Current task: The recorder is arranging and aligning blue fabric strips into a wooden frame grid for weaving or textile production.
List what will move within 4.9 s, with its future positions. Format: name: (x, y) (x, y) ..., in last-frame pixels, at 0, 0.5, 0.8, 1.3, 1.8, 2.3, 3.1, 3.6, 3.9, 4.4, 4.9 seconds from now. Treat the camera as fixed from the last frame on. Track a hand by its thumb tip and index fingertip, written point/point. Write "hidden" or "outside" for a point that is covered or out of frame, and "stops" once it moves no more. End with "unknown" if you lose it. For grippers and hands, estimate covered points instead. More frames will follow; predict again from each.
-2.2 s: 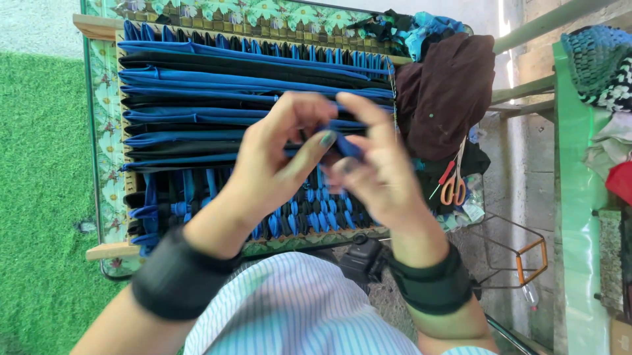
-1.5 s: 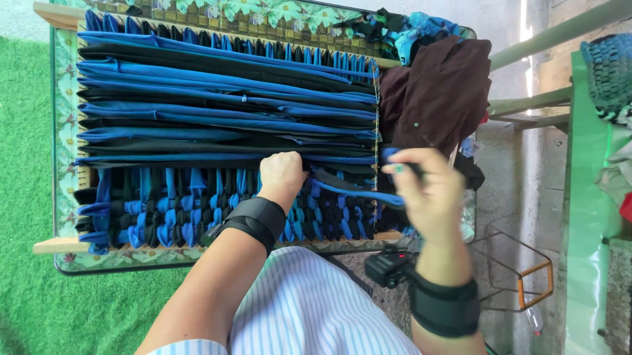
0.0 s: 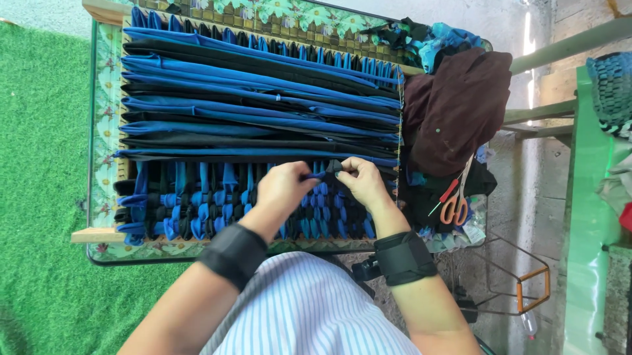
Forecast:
blue and black fabric strip pair: (320, 175) (217, 173) (223, 176) (301, 151) (394, 194) (316, 179) (317, 177) (238, 163) (219, 169) (223, 173) (359, 173)
left hand: (314, 183)/(304, 178) (107, 178)/(96, 176) (114, 176)/(104, 173) (299, 152)/(299, 136) (312, 171)/(314, 174) (318, 179)/(311, 174) (317, 180)/(319, 170) (147, 168)/(150, 158) (107, 169)/(106, 159) (128, 178)/(133, 169) (304, 141)/(308, 141)
right hand: (338, 174)/(338, 173) (334, 172)/(337, 165) (335, 179)/(338, 173) (288, 189)/(310, 121) (435, 181)/(436, 173) (323, 177)/(322, 173) (322, 179)/(329, 176) (326, 172)/(332, 168) (326, 166)/(331, 160) (315, 160)/(324, 147) (383, 156)/(377, 137)

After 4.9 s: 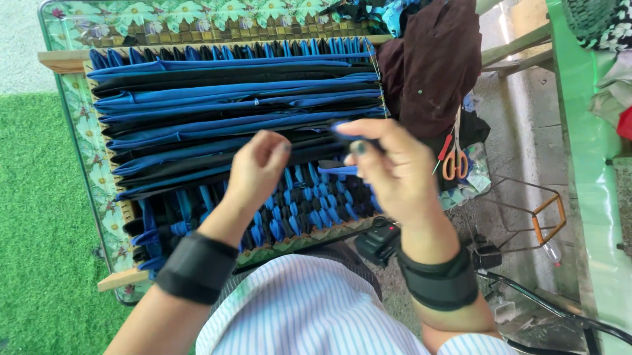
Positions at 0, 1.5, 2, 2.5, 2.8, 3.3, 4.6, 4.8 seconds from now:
blue and black fabric strip pair: (341, 168) (308, 177) (286, 180) (211, 191) (214, 187) (188, 178) (186, 186) (186, 186)
left hand: (285, 148)/(288, 146) (300, 180)/(301, 173) (255, 192)/(255, 177) (97, 219)/(99, 214) (103, 213)/(106, 202) (270, 181)/(277, 174) (282, 163)/(280, 163) (285, 175)/(284, 174)
right hand: (358, 145)/(347, 129) (317, 175)/(311, 171) (312, 169)/(316, 167) (312, 167)/(311, 159) (313, 167)/(312, 157) (351, 152)/(347, 147) (330, 158)/(330, 155) (332, 163)/(329, 162)

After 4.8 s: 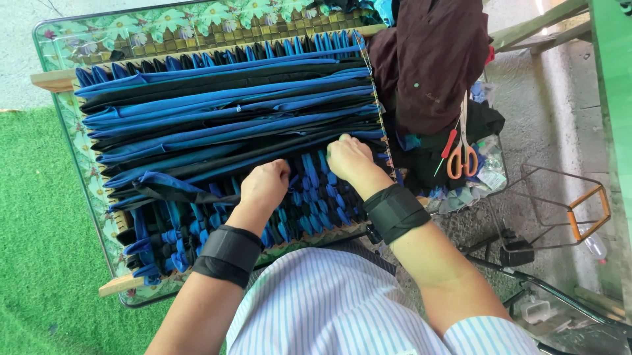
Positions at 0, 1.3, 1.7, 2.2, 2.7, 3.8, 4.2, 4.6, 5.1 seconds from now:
blue and black fabric strip pair: (190, 190) (196, 206) (331, 164) (349, 180) (298, 182) (193, 200) (196, 191) (185, 193) (187, 189)
left hand: (285, 174)/(284, 173) (152, 229)/(161, 232) (289, 165)/(298, 160) (303, 166)/(296, 166) (292, 183)/(291, 175) (93, 236)/(94, 227) (102, 221)/(110, 210) (90, 201)/(97, 189) (83, 188)/(93, 176)
right hand: (333, 159)/(331, 159) (234, 195)/(223, 169) (336, 129)/(321, 106) (372, 155)/(374, 143) (296, 167)/(297, 165) (294, 163)/(287, 156) (280, 168)/(281, 167) (263, 174)/(261, 168) (266, 184)/(269, 175)

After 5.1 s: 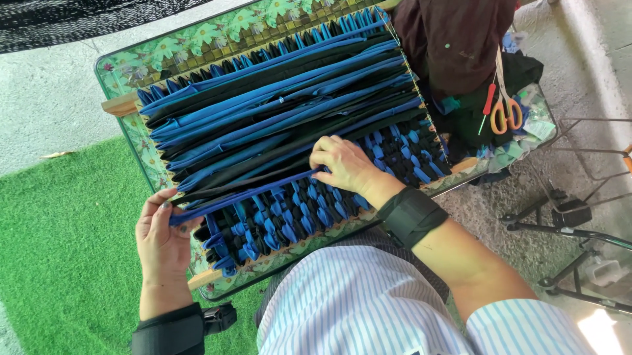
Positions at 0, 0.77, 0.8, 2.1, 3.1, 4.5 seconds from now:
blue and black fabric strip pair: (247, 192) (256, 204) (256, 204) (348, 153) (276, 184) (358, 95)
left hand: (169, 203)/(173, 192) (187, 234)/(187, 225) (186, 234)/(186, 225) (326, 153)/(320, 154) (227, 214)/(226, 204) (309, 134)/(309, 130)
right hand: (316, 178)/(317, 170) (331, 166)/(331, 168) (331, 165)/(330, 166) (359, 131)/(352, 128) (325, 154)/(327, 150) (358, 112)/(363, 90)

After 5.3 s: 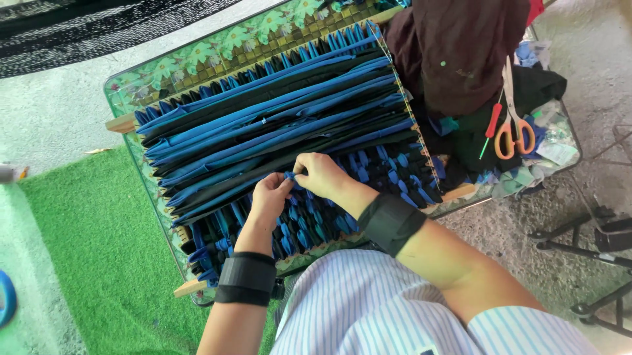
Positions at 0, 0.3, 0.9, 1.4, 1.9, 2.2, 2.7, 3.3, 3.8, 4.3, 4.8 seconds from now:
blue and black fabric strip pair: (290, 178) (284, 185) (244, 200) (237, 207) (244, 198) (227, 210) (305, 171) (284, 181) (273, 188) (238, 203) (233, 217)
left hand: (294, 178)/(294, 180) (286, 191)/(288, 178) (192, 223)/(194, 212) (169, 244)/(170, 235) (187, 237)/(184, 225) (220, 221)/(217, 212) (285, 177)/(289, 175) (277, 180)/(280, 180) (275, 199)/(273, 182) (186, 234)/(187, 227) (181, 245)/(181, 251)
right hand: (298, 178)/(298, 172) (296, 190)/(291, 183) (301, 177)/(303, 168) (313, 167)/(308, 165) (316, 166)/(315, 164) (237, 216)/(217, 178) (306, 158)/(301, 151) (290, 183)/(285, 184) (278, 183)/(283, 187) (297, 175)/(297, 170) (290, 183)/(284, 179)

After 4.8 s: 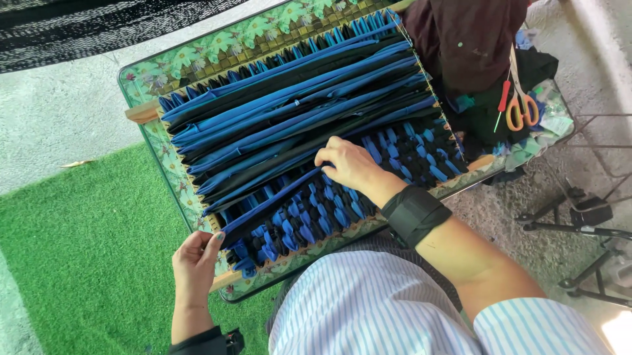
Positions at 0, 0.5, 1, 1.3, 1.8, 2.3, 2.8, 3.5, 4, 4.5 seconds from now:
blue and black fabric strip pair: (271, 203) (274, 202) (272, 176) (270, 188) (269, 194) (273, 199) (301, 149) (320, 163) (308, 165) (263, 190)
left hand: (219, 234)/(218, 240) (210, 205)/(220, 213) (215, 190)/(210, 196) (220, 225)/(203, 231) (223, 220)/(212, 223) (216, 233)/(213, 226) (285, 152)/(281, 149) (315, 166)/(306, 163) (309, 173)/(303, 161) (212, 217)/(211, 210)
right hand: (325, 167)/(320, 164) (321, 157)/(319, 155) (325, 169)/(319, 170) (334, 155)/(328, 155) (325, 162)/(321, 153) (335, 165)/(327, 163) (312, 158)/(301, 126) (329, 158)/(321, 156) (309, 168)/(309, 163) (309, 166)/(312, 162)

